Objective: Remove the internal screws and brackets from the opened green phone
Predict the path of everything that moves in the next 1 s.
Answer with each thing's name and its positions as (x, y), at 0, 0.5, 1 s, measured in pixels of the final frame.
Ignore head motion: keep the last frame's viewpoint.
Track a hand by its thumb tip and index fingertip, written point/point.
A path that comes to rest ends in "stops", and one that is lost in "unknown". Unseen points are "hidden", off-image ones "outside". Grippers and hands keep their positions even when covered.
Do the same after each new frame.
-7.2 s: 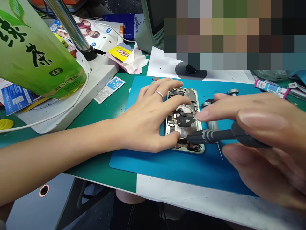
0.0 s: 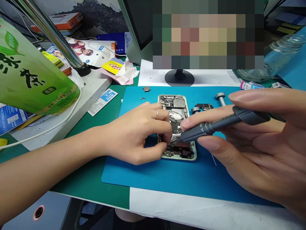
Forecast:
left hand: (163, 142)/(164, 147) (157, 142)/(163, 146) (157, 142)/(163, 145)

